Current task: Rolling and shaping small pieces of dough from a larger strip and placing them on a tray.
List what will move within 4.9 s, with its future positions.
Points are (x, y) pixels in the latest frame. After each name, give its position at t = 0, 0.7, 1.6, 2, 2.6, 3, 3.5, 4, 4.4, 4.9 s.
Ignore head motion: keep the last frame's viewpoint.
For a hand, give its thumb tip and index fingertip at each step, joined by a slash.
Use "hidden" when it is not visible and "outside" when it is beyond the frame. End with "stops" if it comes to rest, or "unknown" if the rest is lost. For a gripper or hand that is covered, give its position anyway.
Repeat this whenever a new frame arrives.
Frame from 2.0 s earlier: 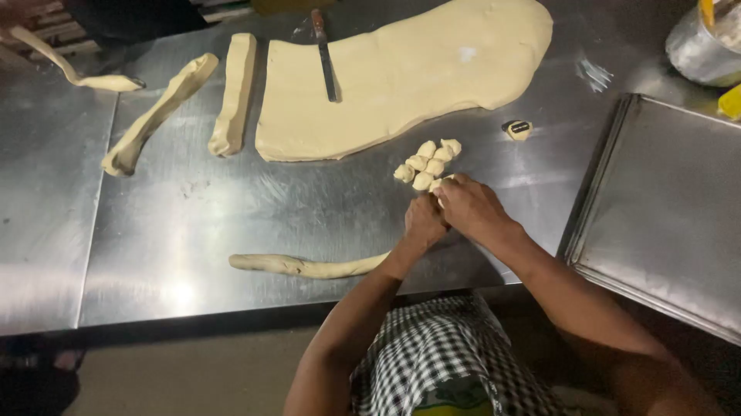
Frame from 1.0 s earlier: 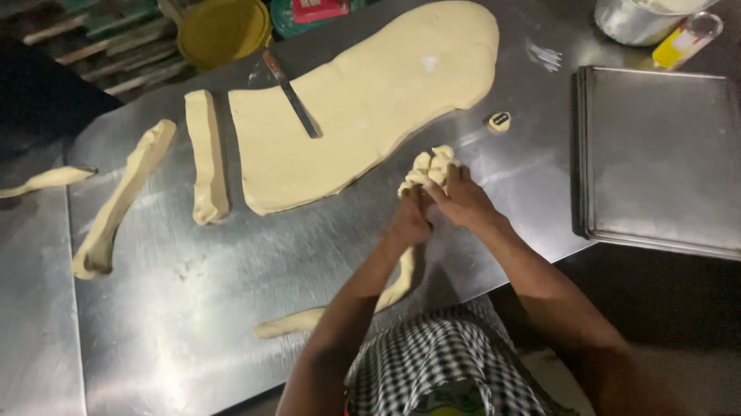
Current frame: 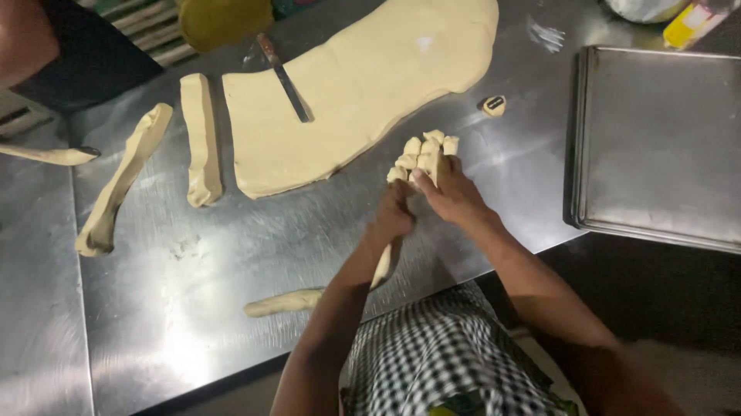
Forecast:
shorter rolled dough rope: (380, 275) (338, 290) (357, 275) (349, 286) (334, 283) (338, 289) (336, 286) (314, 284) (322, 261) (329, 277)
left hand: (409, 205)/(416, 190) (423, 206)/(413, 204) (399, 213)/(393, 212) (379, 221)/(374, 200) (419, 209)/(412, 206) (407, 222)/(397, 198) (405, 213)/(397, 215) (374, 226)/(376, 212) (374, 229)/(368, 225) (369, 233)/(362, 206)
right hand: (420, 174)/(437, 161) (424, 190)/(426, 200) (386, 189)/(394, 201) (354, 200)/(374, 195) (410, 187)/(413, 196) (388, 205)/(404, 181) (396, 200)/(406, 210) (369, 218)/(374, 217) (367, 213)/(374, 226) (355, 221)/(365, 215)

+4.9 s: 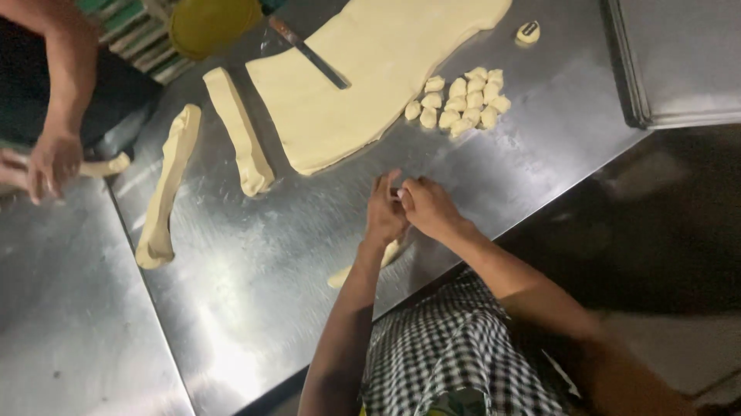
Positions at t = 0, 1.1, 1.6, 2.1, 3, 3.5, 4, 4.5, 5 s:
shorter rolled dough rope: (386, 254) (400, 246) (397, 238) (410, 236) (438, 227) (394, 205) (417, 236) (405, 272) (376, 245)
left hand: (413, 202)/(400, 177) (445, 206)/(433, 204) (423, 197)/(414, 190) (448, 207)/(441, 201) (446, 239)/(432, 224) (376, 190)/(348, 180) (434, 264)/(399, 244) (442, 224)/(433, 226) (407, 205)/(401, 199)
right hand: (401, 190)/(407, 184) (433, 186)/(435, 187) (411, 236)/(424, 230) (433, 183)/(443, 183) (468, 224)/(458, 213) (384, 182)/(382, 148) (466, 221)/(449, 205) (431, 212)/(436, 208) (410, 194)/(414, 201)

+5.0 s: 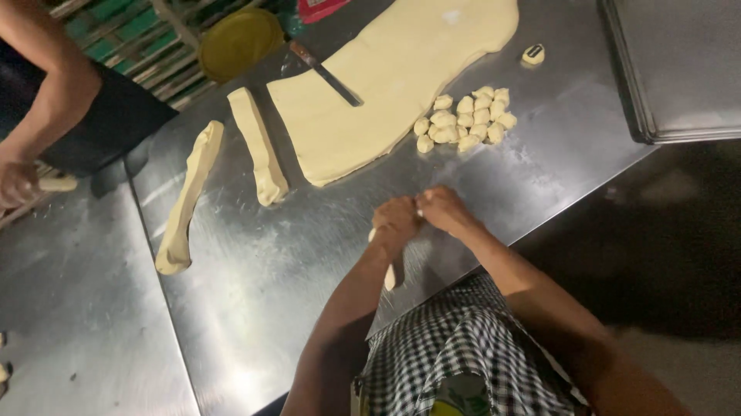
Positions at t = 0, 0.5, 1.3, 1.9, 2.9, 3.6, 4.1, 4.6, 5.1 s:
shorter rolled dough rope: (382, 252) (403, 248) (436, 226) (438, 227) (446, 223) (469, 215) (453, 207) (463, 231) (343, 229)
left hand: (414, 214)/(407, 208) (426, 208)/(418, 200) (458, 208)/(451, 193) (456, 206)/(445, 209) (460, 215)/(449, 213) (488, 212)/(474, 203) (461, 226)/(444, 204) (471, 225)/(463, 233) (351, 216)/(345, 232)
right hand: (417, 202)/(420, 210) (421, 202)/(422, 197) (442, 185)/(454, 166) (449, 193)/(456, 198) (464, 199)/(468, 207) (465, 183)/(478, 188) (470, 217)/(467, 217) (463, 206)/(466, 203) (446, 309)/(453, 293)

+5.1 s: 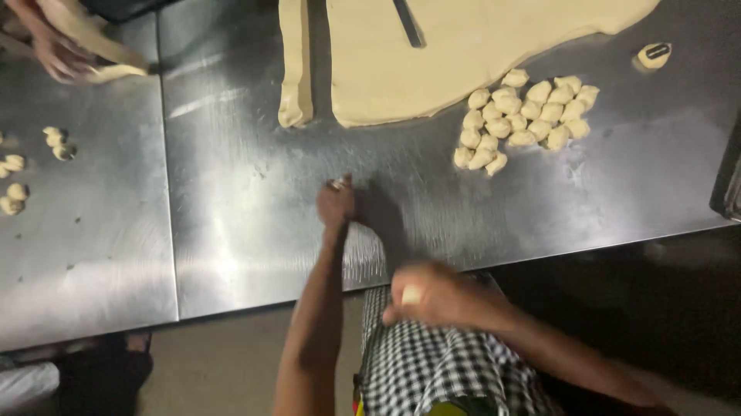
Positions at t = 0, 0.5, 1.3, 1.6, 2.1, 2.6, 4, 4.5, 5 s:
long thick dough strip: (295, 55) (272, 40) (272, 39) (273, 45) (373, 260) (416, 235) (518, 216) (472, 203) (465, 240)
small dough piece: (411, 295) hidden hidden hidden (435, 134) stops
left hand: (350, 175)/(340, 187) (307, 110)/(260, 115) (309, 111)/(292, 100) (284, 115)/(284, 111) (359, 283)/(357, 232) (399, 253)/(411, 222) (529, 260)/(506, 237) (477, 159)/(448, 135) (425, 232)/(413, 205)
right hand: (387, 322)/(404, 305) (382, 138)/(390, 126) (276, 16)/outside (328, 76)/(340, 53) (489, 244)/(463, 198) (547, 228)/(534, 203) (586, 260)/(592, 223) (588, 134)/(613, 103) (479, 284)/(476, 246)

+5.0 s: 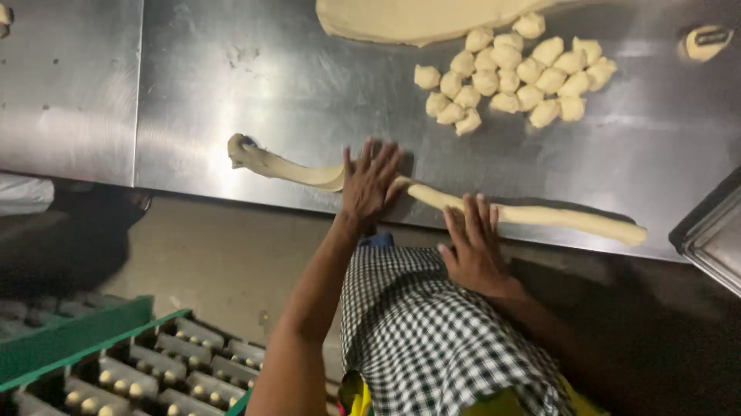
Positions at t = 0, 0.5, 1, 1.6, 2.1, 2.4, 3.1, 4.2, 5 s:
long thick dough strip: (431, 196) (424, 171) (408, 155) (387, 170) (427, 167) (437, 178) (373, 159) (272, 166) (277, 168)
left hand: (404, 180)/(399, 147) (331, 214)/(331, 179) (294, 160)/(268, 127) (232, 121)/(219, 94) (214, 103)/(186, 83) (224, 153)/(216, 132) (374, 157)/(360, 127) (438, 239)/(451, 188) (457, 172)/(450, 169)
right hand: (440, 248)/(448, 207) (351, 225)/(341, 194) (351, 148)/(361, 120) (308, 108)/(330, 77) (367, 223)/(367, 210) (419, 224)/(416, 207) (558, 223)/(574, 184) (437, 207)/(440, 195) (442, 138)/(457, 147)

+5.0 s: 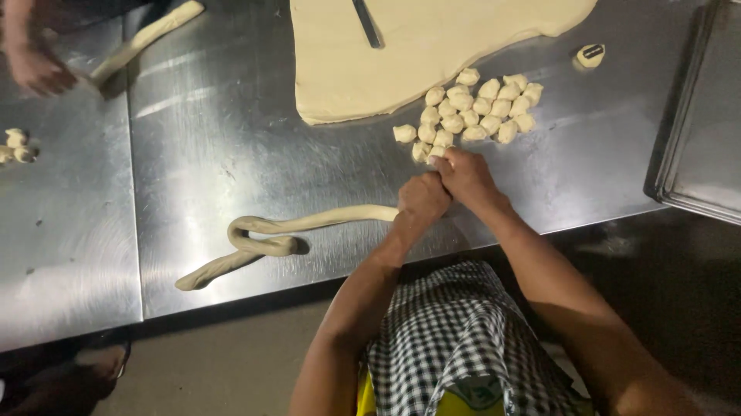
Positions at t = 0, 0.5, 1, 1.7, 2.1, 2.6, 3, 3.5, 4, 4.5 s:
long thick dough strip: (289, 225) (305, 229) (300, 228) (287, 234) (263, 231) (267, 224) (279, 236) (285, 225) (284, 225) (259, 219)
left hand: (451, 186)/(442, 187) (429, 178)/(416, 180) (432, 185)/(420, 173) (401, 180)/(391, 180) (394, 185)/(394, 159) (415, 199)/(404, 184) (410, 201)/(413, 180) (428, 196)/(417, 193) (402, 193)/(398, 159) (390, 198)/(388, 186)
right hand: (433, 159)/(445, 165) (436, 176)/(431, 178) (433, 178)/(432, 179) (412, 185)/(416, 198) (398, 185)/(404, 187) (411, 172)/(411, 182) (400, 187)/(401, 183) (419, 168)/(428, 182) (398, 184)/(412, 180) (388, 186)/(385, 196)

